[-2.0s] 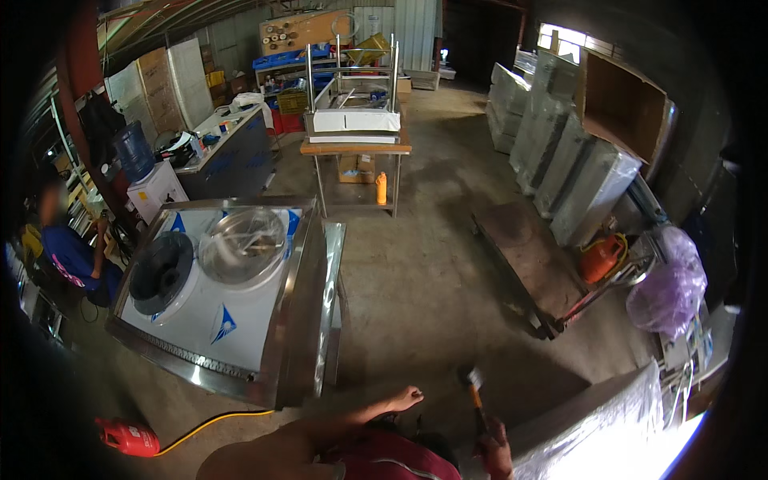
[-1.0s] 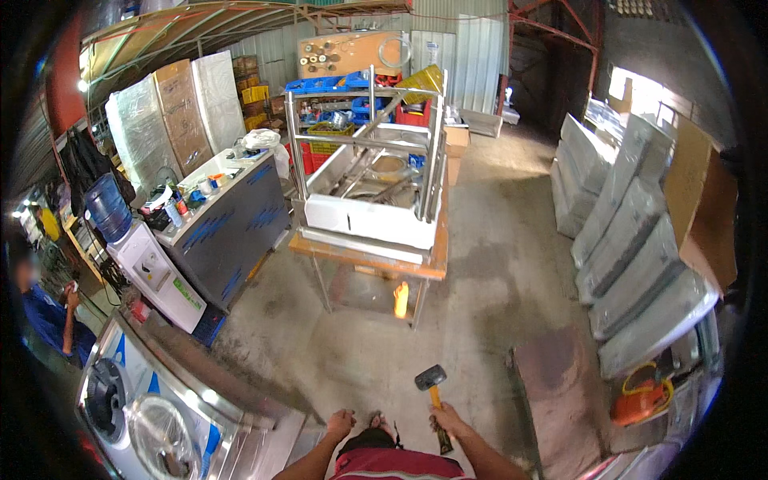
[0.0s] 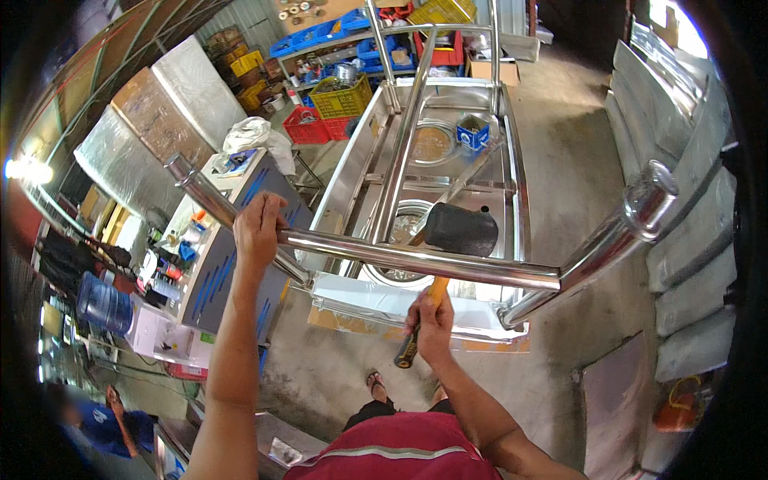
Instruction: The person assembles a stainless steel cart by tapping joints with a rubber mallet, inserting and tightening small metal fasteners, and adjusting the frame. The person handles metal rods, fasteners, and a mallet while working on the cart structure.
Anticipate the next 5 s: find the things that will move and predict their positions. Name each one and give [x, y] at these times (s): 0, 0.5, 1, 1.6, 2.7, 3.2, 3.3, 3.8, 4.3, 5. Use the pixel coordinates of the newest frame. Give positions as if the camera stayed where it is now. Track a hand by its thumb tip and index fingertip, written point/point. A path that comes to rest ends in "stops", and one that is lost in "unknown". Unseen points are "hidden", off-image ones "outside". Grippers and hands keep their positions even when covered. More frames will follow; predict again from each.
rubber mallet with black head and orange handle: [438, 286] [453, 289] [492, 289] [434, 285] [489, 285] [475, 360] [502, 378] [327, 162] [353, 199] [348, 161]
left hand: [272, 194]/[282, 205] [274, 197]/[285, 207] [279, 196]/[287, 209] [277, 195]/[283, 209] [282, 193]/[284, 208] [280, 198]/[275, 204] [287, 201]/[283, 207] [280, 213]/[280, 216] [281, 205]/[282, 209] [279, 200]/[280, 208]
right hand: [427, 297]/[421, 300] [443, 291]/[429, 299] [481, 285]/[462, 296] [408, 297]/[405, 307] [475, 290]/[462, 299] [459, 387]/[473, 384] [489, 412]/[515, 392] [288, 184]/[310, 161] [319, 209]/[330, 196] [332, 203]/[345, 182]

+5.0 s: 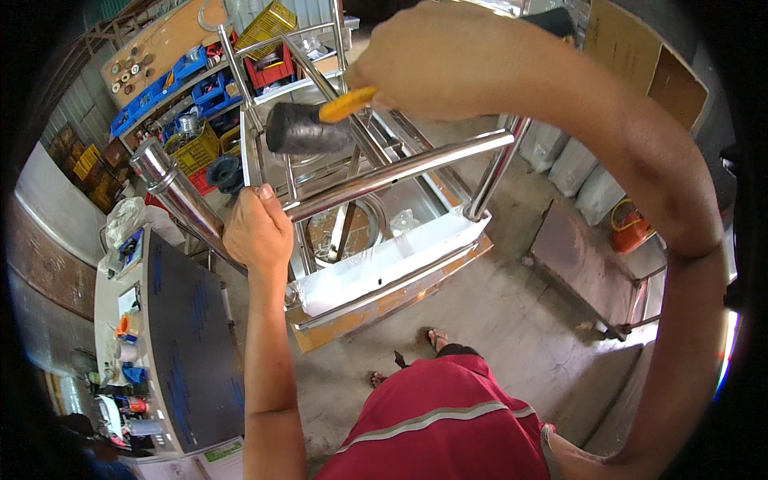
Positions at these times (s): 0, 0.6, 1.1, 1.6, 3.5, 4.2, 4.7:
rubber mallet with black head and orange handle: [342, 108] [342, 142] [503, 92] [596, 208] [329, 161] stops
left hand: [265, 185]/[261, 201] [256, 185]/[250, 200] [244, 197]/[247, 208] [526, 267]/[518, 269] [344, 108]/[340, 111] [335, 129]/[337, 132] [337, 127]/[334, 130]
right hand: [405, 99]/[399, 89] [388, 128]/[371, 117] [557, 140]/[544, 113] [596, 214]/[592, 216] [373, 81]/[372, 89] [378, 76]/[379, 84] [378, 77]/[379, 83]

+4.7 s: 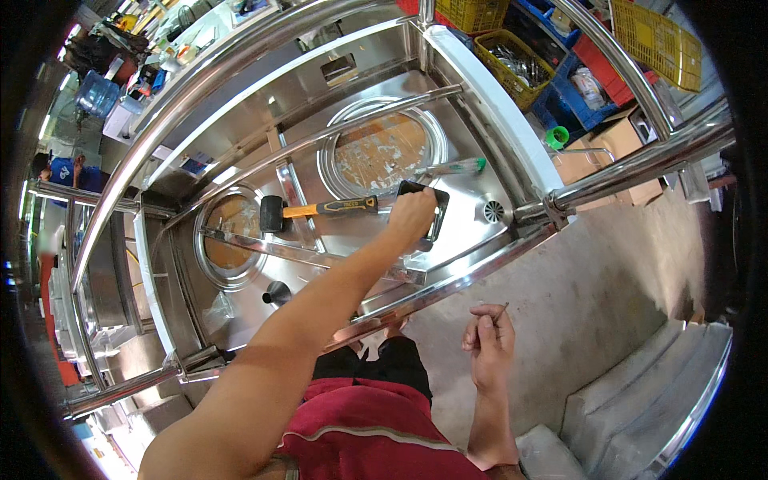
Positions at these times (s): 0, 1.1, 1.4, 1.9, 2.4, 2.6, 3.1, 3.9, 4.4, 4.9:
long steel bolt: [503, 310] hidden hidden hidden [141, 406] [126, 384] [92, 333] [67, 299] stops
left hand: [428, 207]/[423, 203] [427, 214]/[426, 213] [378, 268]/[373, 255] [233, 421]/[235, 414] [159, 404]/[159, 399] [144, 384]/[145, 379] [114, 333]/[115, 325] [89, 298]/[88, 289] [82, 296]/[83, 288] [87, 293]/[80, 288]
right hand: [485, 315]/[473, 312] outside outside [185, 461]/[179, 455] [137, 413]/[137, 412] [123, 379]/[122, 374] [105, 321]/[109, 311] [125, 324]/[127, 313] [111, 300]/[113, 285] [88, 279]/[92, 272]

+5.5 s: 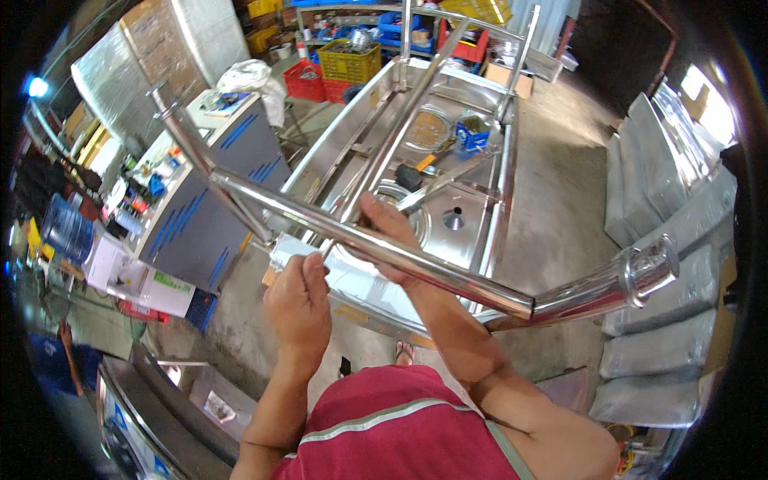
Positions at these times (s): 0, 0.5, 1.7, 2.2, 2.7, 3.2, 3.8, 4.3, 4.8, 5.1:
long steel bolt: [326, 248] [325, 253] [325, 253] [339, 261] [345, 258] [345, 258] [347, 260] stops
L-shaped metal hex key: hidden hidden hidden hidden [344, 345] [335, 326] [347, 284] [348, 280] [322, 284] [326, 286]
left hand: [320, 261]/[317, 275] [320, 256]/[319, 266] [337, 261]/[323, 267] [351, 288]/[361, 276] [332, 335]/[347, 336] [349, 296]/[348, 308] [356, 264]/[376, 264] [347, 246]/[368, 245] [308, 270]/[317, 288] [310, 278]/[310, 284]
right hand: [369, 190]/[342, 206] [373, 190]/[344, 206] [376, 198]/[351, 217] [360, 299]/[360, 302] [337, 344]/[352, 340] [313, 345]/[329, 336] [344, 295]/[350, 285] [341, 297]/[347, 286] [343, 287]/[347, 282] [324, 292]/[343, 280]

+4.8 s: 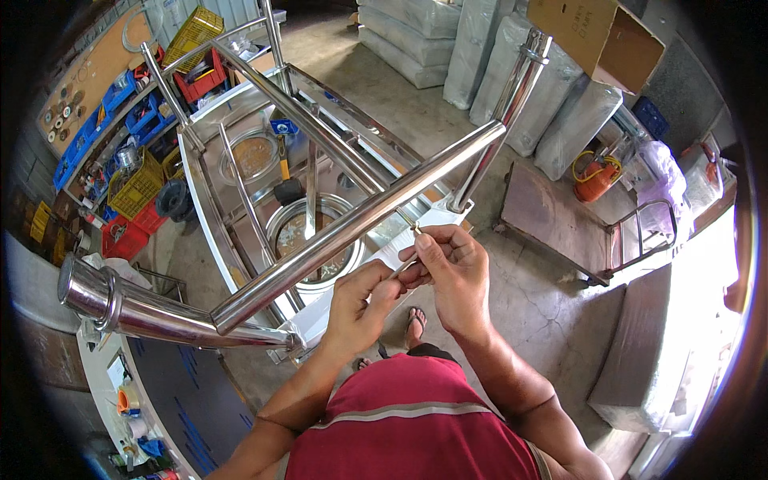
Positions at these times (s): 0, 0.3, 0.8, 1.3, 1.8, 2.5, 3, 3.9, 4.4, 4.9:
L-shaped metal hex key: [406, 264] [413, 258] [450, 222] [426, 244] [416, 250] [427, 242] [416, 248] [400, 254] [410, 277] [432, 246]
left hand: [387, 272]/[398, 280] [396, 272]/[393, 284] [417, 267]/[405, 255] [350, 261]/[357, 265] [323, 266]/[314, 228] [289, 272]/[299, 233] [295, 271]/[301, 232] [296, 269]/[303, 230] [409, 291]/[407, 272] [427, 264]/[429, 248]
right hand: [426, 237]/[418, 237] [416, 264]/[427, 227] [452, 206]/[441, 209] [413, 260]/[427, 249] [390, 283]/[392, 271] [443, 235]/[446, 231] [385, 282]/[389, 267] [433, 246]/[431, 253] [437, 270]/[429, 280] [427, 259]/[434, 239]

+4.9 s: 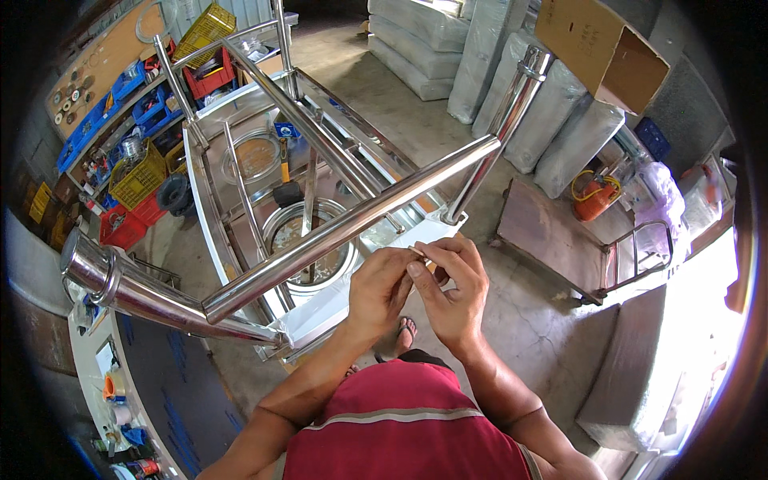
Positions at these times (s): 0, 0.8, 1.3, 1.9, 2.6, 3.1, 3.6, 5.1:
long steel bolt: [395, 223] [397, 224] [411, 217] stops
L-shaped metal hex key: [420, 253] [411, 235] [395, 270] [449, 216] [440, 251] [403, 259] [417, 236] [437, 211]
left hand: [415, 271]/[418, 255] [389, 254]/[391, 246] [392, 279]/[394, 267] [376, 254]/[392, 245] [414, 234]/[417, 231] [399, 268]/[390, 251] [400, 258]/[392, 242] [388, 268]/[376, 254]
right hand: [414, 266]/[422, 246] [420, 253]/[417, 232] [414, 237]/[411, 240] [423, 230]/[425, 239] [424, 241]/[430, 237] [426, 234]/[422, 236] [434, 218]/[421, 240] [412, 239]/[420, 237]

